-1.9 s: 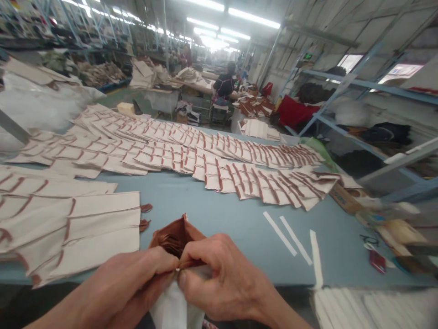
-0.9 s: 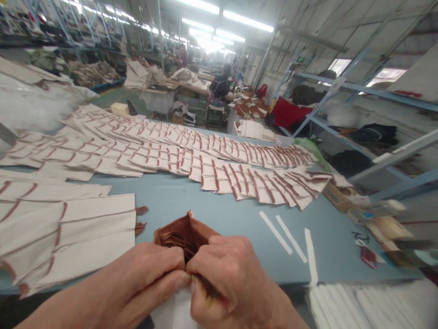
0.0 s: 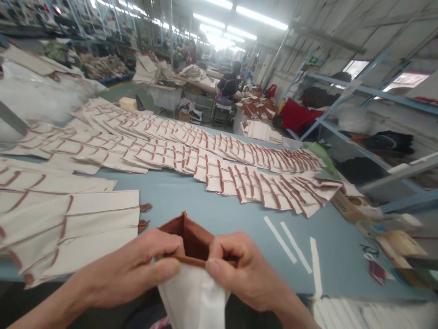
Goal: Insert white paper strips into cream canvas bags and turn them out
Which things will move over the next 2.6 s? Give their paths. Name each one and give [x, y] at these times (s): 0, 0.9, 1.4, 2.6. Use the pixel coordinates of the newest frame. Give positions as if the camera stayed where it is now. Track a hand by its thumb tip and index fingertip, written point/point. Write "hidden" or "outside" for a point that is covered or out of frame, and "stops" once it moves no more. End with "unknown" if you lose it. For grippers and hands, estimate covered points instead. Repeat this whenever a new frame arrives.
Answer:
cream canvas bag with brown lining: [193, 281] [191, 275] [186, 288] outside
left hand: [178, 261]/[164, 279] [188, 256]/[178, 259] [180, 271]/[167, 273] [176, 320]/outside
right hand: [194, 270]/[221, 276] [209, 225]/[216, 237] [195, 260]/[200, 253] outside

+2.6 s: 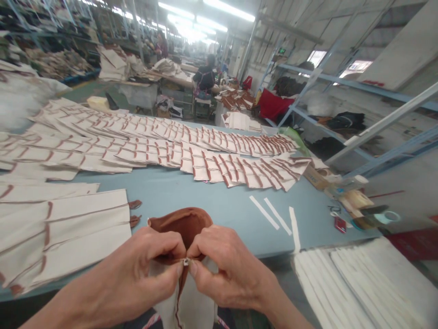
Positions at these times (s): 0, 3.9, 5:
cream canvas bag with brown lining: [185, 279] [223, 260] [200, 275]
left hand: [172, 265]/[164, 279] [212, 256]/[201, 273] [193, 261]/[186, 279]
right hand: [192, 265]/[194, 274] [224, 263]/[236, 264] [207, 253]/[207, 265]

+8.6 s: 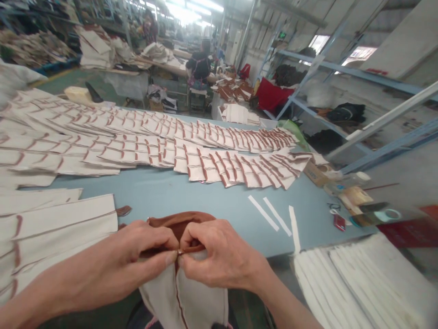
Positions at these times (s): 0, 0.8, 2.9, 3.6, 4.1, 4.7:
cream canvas bag with brown lining: [183, 283] [179, 279] [162, 298] [149, 314] [174, 300] [169, 307]
left hand: [167, 252]/[159, 270] [156, 265]/[150, 280] [121, 273]/[112, 292] [154, 272]/[137, 290] [159, 266]/[151, 282] [177, 272]/[167, 275]
right hand: [183, 258]/[192, 257] [178, 275]/[183, 271] [187, 284]/[222, 290] [148, 284]/[187, 291] [213, 232]/[223, 247] [209, 229]/[216, 244]

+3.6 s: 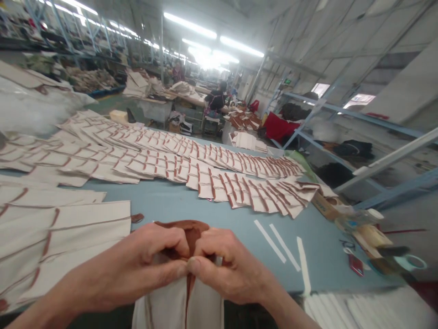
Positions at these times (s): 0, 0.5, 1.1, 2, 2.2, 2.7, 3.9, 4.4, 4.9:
cream canvas bag with brown lining: [181, 288] [193, 290] [188, 296] [178, 295] [174, 291] [184, 283] [200, 280] [199, 285] [202, 284]
left hand: [185, 257]/[169, 272] [188, 254]/[177, 271] [201, 262]/[190, 267] [184, 266]/[173, 276] [180, 254]/[169, 267] [183, 242]/[180, 252] [189, 252]/[196, 267] [186, 253]/[195, 261] [196, 268]/[189, 286]
right hand: [184, 262]/[209, 276] [226, 240]/[234, 255] [222, 238]/[227, 253] [194, 264]/[203, 277] [197, 257]/[199, 271] [204, 241]/[208, 256] [210, 256]/[213, 257] [212, 262]/[213, 265] [209, 269]/[214, 276]

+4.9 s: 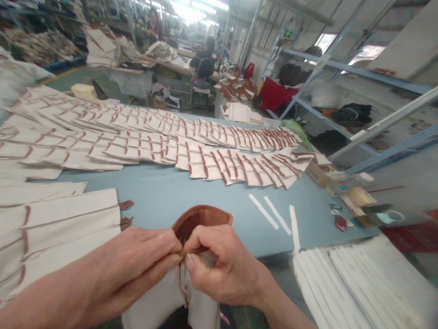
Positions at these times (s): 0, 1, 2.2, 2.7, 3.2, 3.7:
cream canvas bag with brown lining: [178, 279] [182, 270] [182, 244] [167, 261] [121, 282] [86, 304]
left hand: [171, 262]/[166, 280] [168, 258]/[167, 271] [155, 217]/[167, 238] [160, 238]/[154, 248] [151, 243]/[145, 259] [112, 257]/[87, 288]
right hand: [186, 262]/[192, 269] [170, 257]/[200, 263] [213, 204]/[220, 226] [201, 208]/[206, 228] [157, 246]/[174, 240] [86, 300]/[139, 266]

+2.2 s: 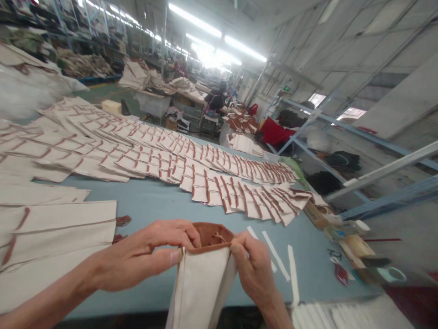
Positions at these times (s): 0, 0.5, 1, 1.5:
cream canvas bag with brown lining: [202, 279] [176, 295] [135, 314] outside
left hand: [190, 248]/[185, 268] [176, 268]/[168, 278] [168, 272]/[159, 290] [139, 283]/[107, 316]
right hand: [233, 240]/[233, 262] [212, 239]/[213, 261] [179, 277]/[188, 272] [124, 328]/[153, 297]

